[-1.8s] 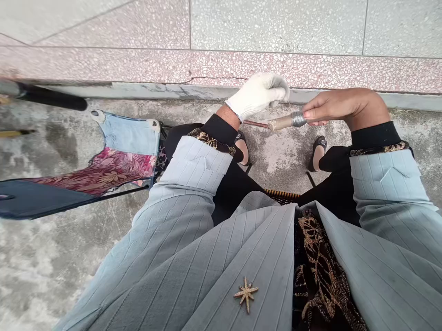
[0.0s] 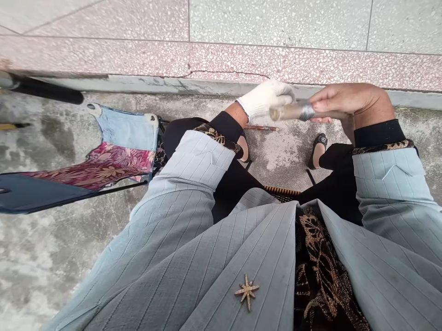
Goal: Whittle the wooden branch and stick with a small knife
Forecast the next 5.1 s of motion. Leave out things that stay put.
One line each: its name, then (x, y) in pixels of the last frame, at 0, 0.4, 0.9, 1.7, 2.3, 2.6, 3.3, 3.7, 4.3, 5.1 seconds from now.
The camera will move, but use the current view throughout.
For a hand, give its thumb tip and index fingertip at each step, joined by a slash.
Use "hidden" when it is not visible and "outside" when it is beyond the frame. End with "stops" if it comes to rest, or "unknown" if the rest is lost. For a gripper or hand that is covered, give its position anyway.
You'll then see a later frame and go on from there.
crooked wooden branch with grey wrapping: (316, 112) (307, 100) (310, 114) (316, 99) (322, 85) (308, 119) (322, 102) (310, 118) (316, 106) (324, 89)
thin reddish-brown stick: (260, 128) (260, 120) (258, 130) (256, 129) (252, 130) (262, 135) (270, 132) (275, 132) (270, 136) (271, 131)
left hand: (287, 102)/(291, 106) (286, 94)/(289, 100) (286, 103)/(291, 107) (288, 107)/(291, 109) (297, 104)/(297, 110) (287, 104)/(292, 108) (289, 104)/(293, 107) (288, 103)/(292, 108) (287, 103)/(289, 107) (293, 104)/(297, 107)
right hand: (308, 114)/(313, 121) (297, 103)/(314, 108) (304, 118)/(314, 121) unknown

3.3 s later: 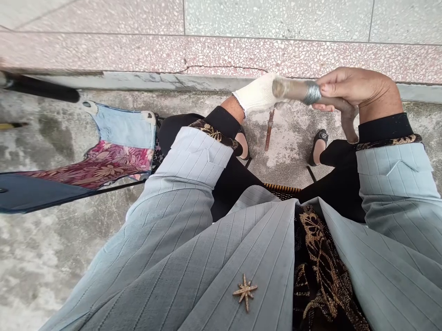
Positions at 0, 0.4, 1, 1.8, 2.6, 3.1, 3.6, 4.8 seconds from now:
crooked wooden branch with grey wrapping: (323, 96) (310, 113) (316, 101) (325, 82) (328, 82) (310, 102) (312, 114) (311, 108)
left hand: (288, 99)/(293, 102) (288, 98)/(292, 103) (286, 98)/(289, 102) (293, 98)/(297, 102) (294, 101)/(293, 107) (290, 106)/(287, 110) (291, 108)/(292, 114) unknown
right hand: (315, 95)/(316, 108) (306, 114)/(321, 118) unknown

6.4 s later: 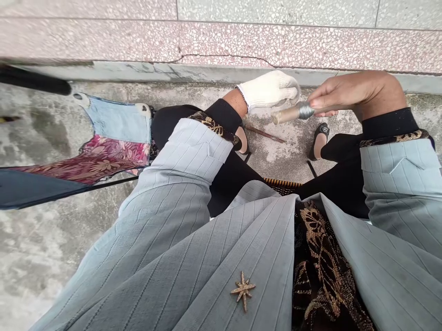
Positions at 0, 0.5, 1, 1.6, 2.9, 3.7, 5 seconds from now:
crooked wooden branch with grey wrapping: (314, 109) (326, 74) (313, 108) (329, 71) (314, 112) (313, 105) (312, 93)
thin reddish-brown stick: (265, 134) (267, 127) (259, 123) (272, 130) (279, 131) (278, 132) (284, 123)
left hand: (295, 95)/(296, 103) (304, 97)/(297, 109) (294, 97)/(292, 107) (302, 93)/(297, 102) (290, 89)/(288, 96) (295, 94)/(299, 100) (295, 101)/(291, 108)
right hand: (308, 112)/(319, 113) (316, 59)/(322, 82) (304, 111)/(325, 111) (319, 53)/(320, 76) (309, 115)/(326, 119) (309, 108)/(326, 112) (306, 94)/(321, 101)

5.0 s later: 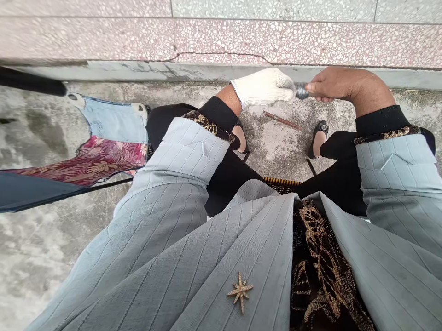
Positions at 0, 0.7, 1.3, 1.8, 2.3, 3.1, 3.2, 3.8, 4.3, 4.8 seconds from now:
crooked wooden branch with grey wrapping: (309, 90) (310, 101) (321, 85) (311, 88) (325, 77) (330, 53) (336, 42) (371, 27) (379, 18) (320, 68)
thin reddish-brown stick: (282, 120) (267, 110) (281, 118) (263, 114) (277, 114) (262, 103) (269, 106) (266, 99) (269, 89) (268, 87)
left hand: (292, 98)/(288, 105) (293, 102)/(290, 109) (291, 101)/(289, 107) (291, 95)/(289, 103) (290, 92)/(288, 97) (299, 79)/(297, 89) (302, 64)/(300, 82) (308, 54)/(303, 68) (298, 50)/(297, 62) (301, 62)/(297, 74)
right hand: (303, 91)/(319, 98) (302, 105)/(321, 106) (308, 82)/(317, 98) (306, 92)/(322, 100) (313, 65)/(319, 85) (328, 16)/(318, 48) (341, 0)/(322, 37) outside outside/(353, 29) (310, 74)/(326, 80)

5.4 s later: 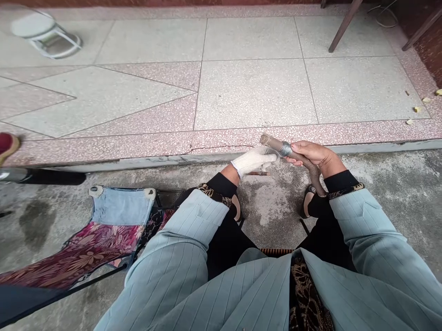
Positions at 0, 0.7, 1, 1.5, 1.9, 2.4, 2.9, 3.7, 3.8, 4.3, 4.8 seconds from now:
crooked wooden branch with grey wrapping: (295, 154) (297, 154) (298, 159) (286, 169) (290, 158) (289, 161) (288, 173) (292, 173) (291, 175) (297, 149) (290, 176)
thin reddish-brown stick: (256, 174) (257, 181) (260, 177) (265, 178) (254, 181) (250, 183) (253, 185) (258, 189) (258, 188) (264, 188) (266, 184)
left hand: (283, 158)/(278, 164) (281, 159)/(277, 164) (278, 162)/(276, 165) (274, 170)/(272, 175) (274, 163)/(275, 167) (276, 171)/(277, 175) unknown
right hand: (290, 146)/(288, 158) (287, 141)/(289, 153) (280, 159)/(293, 164) (275, 174)/(291, 170) (282, 150)/(285, 159) (286, 164)/(292, 166) (283, 173)/(296, 176) (287, 172)/(296, 176) (285, 177)/(299, 179) (286, 141)/(292, 152) (283, 180)/(301, 178)

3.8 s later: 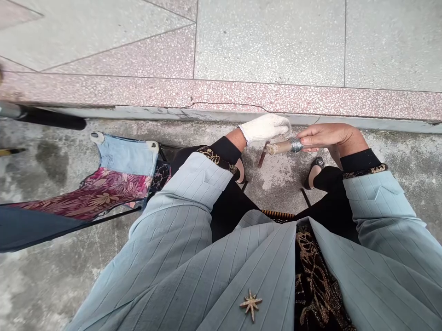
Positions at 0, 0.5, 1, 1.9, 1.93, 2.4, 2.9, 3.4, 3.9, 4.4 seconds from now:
crooked wooden branch with grey wrapping: (304, 144) (315, 115) (301, 145) (302, 142) (301, 138) (307, 123) (307, 143) (314, 115) (332, 104) (315, 124)
thin reddish-brown stick: (263, 154) (270, 154) (272, 151) (266, 154) (267, 153) (267, 149) (267, 161) (266, 156) (268, 154) (265, 156)
left hand: (286, 130)/(287, 135) (287, 130)/(287, 137) (284, 131)/(284, 135) (284, 132)/(284, 136) (284, 133)/(284, 137) (293, 136)/(287, 139) (285, 137)/(286, 142) (291, 135)/(287, 143) (286, 131)/(286, 137) (281, 136)/(278, 142)
right hand: (299, 145)/(311, 150) (304, 103)/(308, 118) (293, 149)/(313, 150) (294, 144)/(311, 146) (294, 142)/(310, 144) (293, 112)/(308, 127) (304, 142)/(312, 149) (305, 100)/(306, 116) (333, 88)/(317, 111) (304, 120)/(317, 128)

